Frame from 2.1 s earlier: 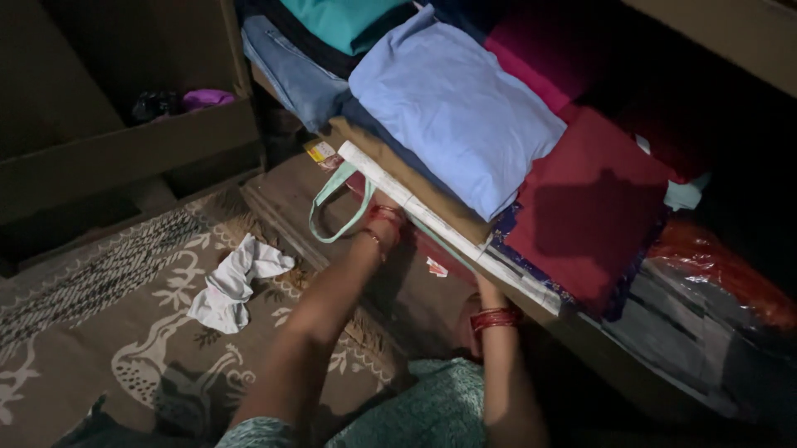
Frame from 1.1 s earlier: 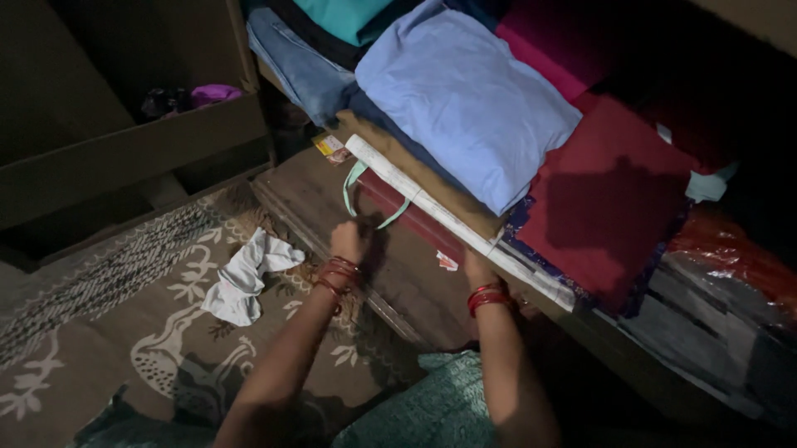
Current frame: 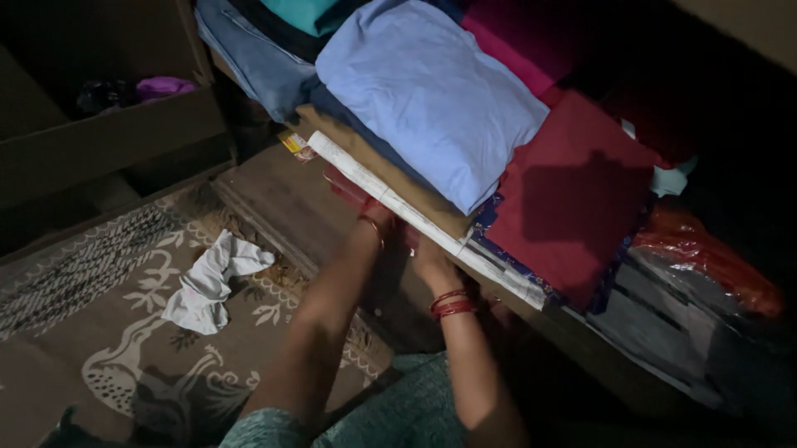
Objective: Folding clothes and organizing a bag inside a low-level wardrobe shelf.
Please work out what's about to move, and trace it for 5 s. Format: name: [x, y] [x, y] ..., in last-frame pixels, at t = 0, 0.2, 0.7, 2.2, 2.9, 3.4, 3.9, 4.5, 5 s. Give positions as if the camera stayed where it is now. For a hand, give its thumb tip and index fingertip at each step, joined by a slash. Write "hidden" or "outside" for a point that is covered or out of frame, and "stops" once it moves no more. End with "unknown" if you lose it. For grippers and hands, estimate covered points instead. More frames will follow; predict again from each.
white wiping cloth: [212, 280] [212, 280] [212, 280] [338, 277] [348, 230] [304, 330] [341, 220] [268, 169] [279, 229]
left hand: [385, 182]/[399, 173] [392, 173]/[404, 165] [340, 286]/[331, 266] [217, 342]/[222, 330] [256, 333]/[259, 328] [210, 329]/[206, 327] [261, 344]/[215, 332] [252, 341]/[211, 330] [252, 343]/[211, 330]
right hand: [420, 246]/[422, 221] [415, 247]/[414, 223] [393, 255]/[399, 224] [351, 295]/[338, 266] [333, 255]/[335, 227] [302, 315]/[285, 317] [310, 246]/[321, 221] [254, 189]/[238, 169] [293, 248]/[262, 245]

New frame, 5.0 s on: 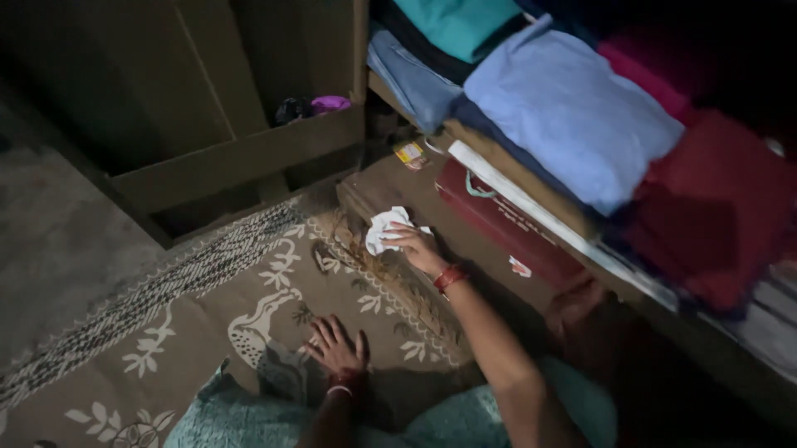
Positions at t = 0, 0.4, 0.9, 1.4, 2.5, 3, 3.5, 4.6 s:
maroon bag with mint green handles: [504, 224] [504, 224] [504, 224] [504, 224] [504, 224] [502, 239] [498, 239] [512, 240]
white wiping cloth: [390, 230] [449, 267] [487, 279] [484, 273] [530, 340] [533, 344] [528, 339] [528, 308]
left hand: [361, 331]/[328, 314] [369, 338]/[341, 314] [388, 358]/[381, 337] [419, 364]/[420, 335] [518, 302]/[520, 282] [528, 285]/[533, 275] [532, 273]/[541, 282] [458, 274]/[442, 243]
right hand: [405, 248]/[381, 243] [456, 288]/[444, 277] [463, 298]/[480, 274] [462, 294]/[470, 267] [533, 361]/[532, 337] [533, 375]/[531, 340] [528, 374]/[525, 336] [498, 316]/[532, 296]

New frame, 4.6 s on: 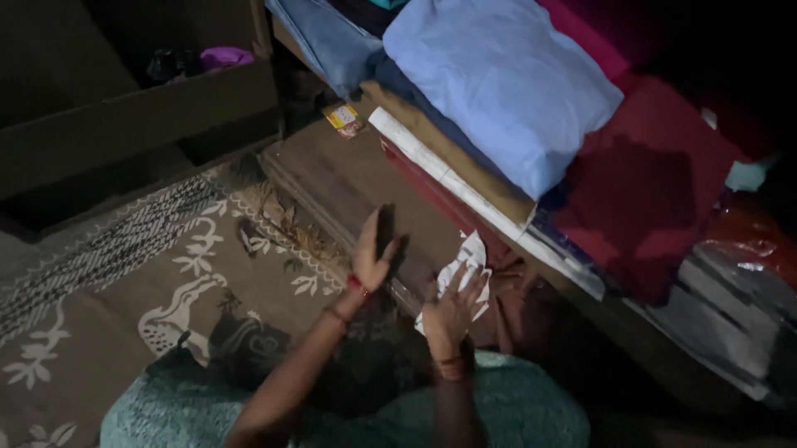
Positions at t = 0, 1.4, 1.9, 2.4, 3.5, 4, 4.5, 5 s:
white wiping cloth: [462, 274] [454, 389] [519, 326] [422, 290] [372, 231] [301, 175] [320, 353] [349, 382]
left hand: [392, 242]/[374, 209] [525, 301]/[529, 278] [484, 302]/[495, 278] [297, 321]/[289, 311] [308, 319]/[277, 300] [311, 321]/[283, 301] [315, 319]/[284, 298] [304, 399]/[298, 369]
right hand: [432, 282]/[466, 261] [493, 386]/[477, 384] [493, 355]/[523, 326] [401, 315]/[408, 275] [368, 240]/[385, 213] [300, 174]/[297, 150] [326, 323]/[321, 308] [361, 367]/[346, 370]

